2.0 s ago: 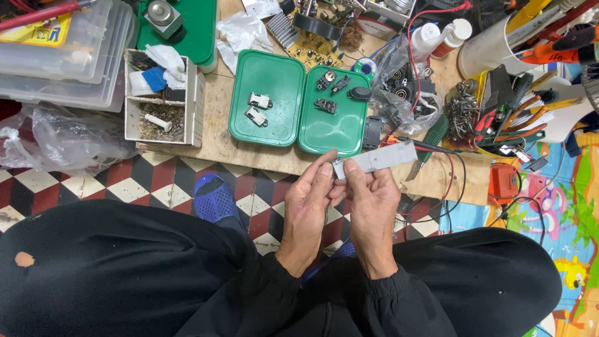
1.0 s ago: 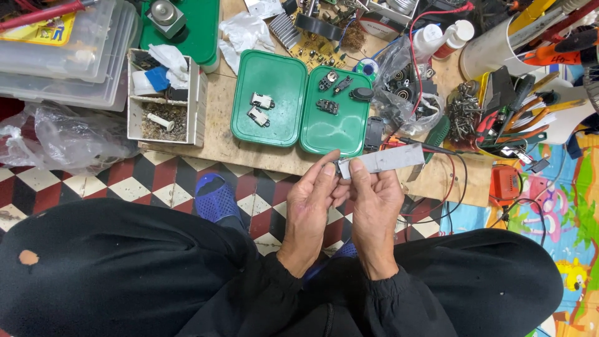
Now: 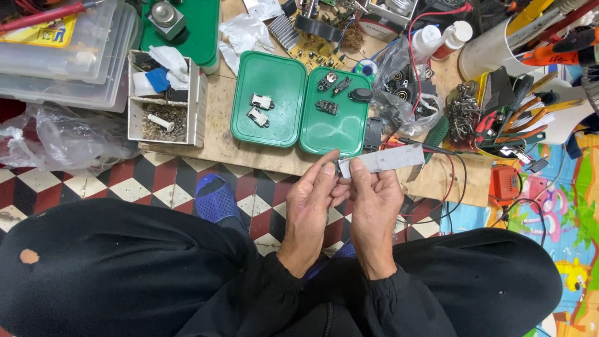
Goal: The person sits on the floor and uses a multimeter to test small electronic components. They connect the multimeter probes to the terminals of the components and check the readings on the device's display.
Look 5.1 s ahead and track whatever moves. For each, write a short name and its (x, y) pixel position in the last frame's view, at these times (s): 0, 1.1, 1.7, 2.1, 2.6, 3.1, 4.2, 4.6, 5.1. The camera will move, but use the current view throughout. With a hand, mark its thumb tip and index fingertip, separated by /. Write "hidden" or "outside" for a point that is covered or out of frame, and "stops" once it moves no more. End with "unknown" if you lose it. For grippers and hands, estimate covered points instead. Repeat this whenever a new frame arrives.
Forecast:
gray sandpaper strip: (382, 160) (379, 159) (381, 156) (379, 158) (378, 157) (382, 157) (377, 156) (437, 165) (453, 151)
small black switch: (337, 166) (334, 165) (337, 161) (336, 162) (336, 162) (338, 160) (335, 161) (322, 155) (341, 168)
left hand: (330, 167)/(339, 150) (328, 166)/(338, 149) (328, 165)/(341, 146) (328, 166)/(340, 147) (330, 167)/(340, 148) (329, 166)/(341, 148) (329, 167)/(340, 148) (309, 164)/(316, 148) (333, 169)/(334, 157)
right hand: (356, 159)/(355, 164) (352, 159)/(353, 164) (356, 161)/(352, 160) (353, 162)/(350, 160) (353, 163)/(350, 161) (357, 162)/(354, 160) (353, 163)/(351, 162) (409, 159)/(403, 166) (435, 156)/(431, 158)

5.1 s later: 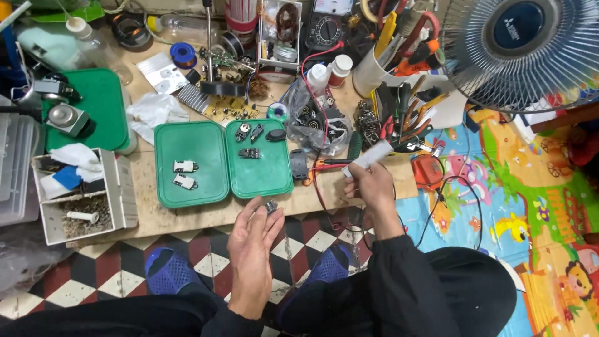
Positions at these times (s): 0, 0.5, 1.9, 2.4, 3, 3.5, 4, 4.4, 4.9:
gray sandpaper strip: (369, 158) (350, 147) stops
small black switch: (270, 207) (263, 201) (274, 205) (254, 196) (245, 190) stops
red and black multimeter probes: (332, 164) (332, 164) (339, 165) (344, 154) (287, 215) (277, 218) stops
left hand: (260, 211)/(263, 198) (255, 210)/(256, 189) (268, 215)/(277, 183) (248, 202)/(250, 183) (241, 192)/(247, 184) (243, 199)/(246, 193) (247, 198)/(249, 192) (248, 199)/(253, 192) (256, 199)/(254, 179)
right hand: (356, 167)/(354, 169) (329, 173)/(329, 171) (341, 182)/(339, 165) (344, 161)/(342, 150) (282, 214)/(282, 206) (273, 217)/(271, 216) (273, 217)/(269, 215) (272, 217)/(270, 216) (273, 216)/(273, 208)

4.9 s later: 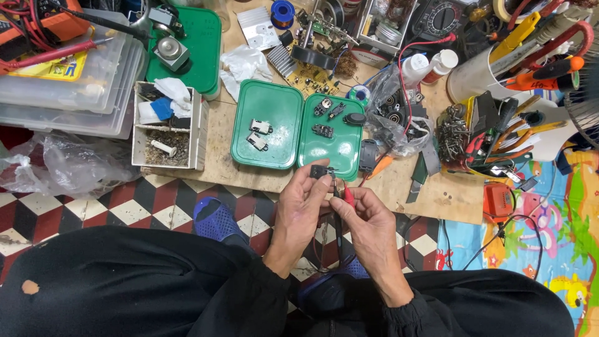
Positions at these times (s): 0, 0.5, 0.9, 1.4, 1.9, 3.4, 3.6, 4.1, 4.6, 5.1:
red and black multimeter probes: (343, 208) (348, 209) (347, 208) (344, 210) (345, 213) (346, 214) (346, 214) (342, 212) (350, 213) (361, 211)
left hand: (328, 183)/(329, 161) (323, 183)/(319, 155) (324, 183)/(320, 159) (330, 183)/(324, 160) (323, 176)/(326, 164) (324, 180)/(326, 176) (330, 184)/(327, 177) (335, 192)/(324, 181) (320, 189)/(315, 177) (330, 172)/(324, 161)
right hand: (336, 204)/(337, 196) (337, 201)/(341, 197) (338, 199)/(340, 197) (337, 200)/(338, 199) (340, 200)/(338, 204) (340, 201)/(341, 206) (339, 201)/(342, 206) (333, 202)/(337, 208) (344, 198)/(344, 202) (359, 196)/(358, 199)

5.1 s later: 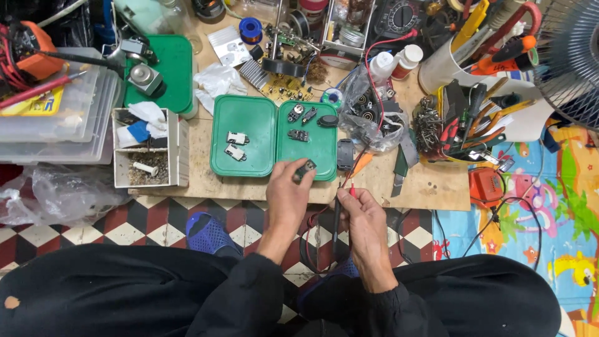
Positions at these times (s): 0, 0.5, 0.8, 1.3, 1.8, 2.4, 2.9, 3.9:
small black switch: (304, 169) (302, 176) (301, 175) (303, 178) (305, 179) (312, 180) (314, 184) (308, 184)
red and black multimeter probes: (344, 206) (328, 209) (326, 209) (326, 209) (324, 210) (331, 215) (332, 216) (325, 215)
left hand: (312, 172)/(306, 161) (301, 176)/(304, 167) (303, 174)/(306, 175) (308, 179)/(310, 177) (317, 186)/(309, 179) (322, 191)/(313, 181) (323, 194)/(316, 182) (310, 196)/(310, 184)
right hand: (341, 191)/(341, 194) (323, 196)/(321, 193) (319, 199)/(319, 196) (320, 198)/(320, 198) (318, 199)/(318, 199) (340, 193)/(335, 181) (335, 195)/(330, 183) (330, 195)/(324, 185)

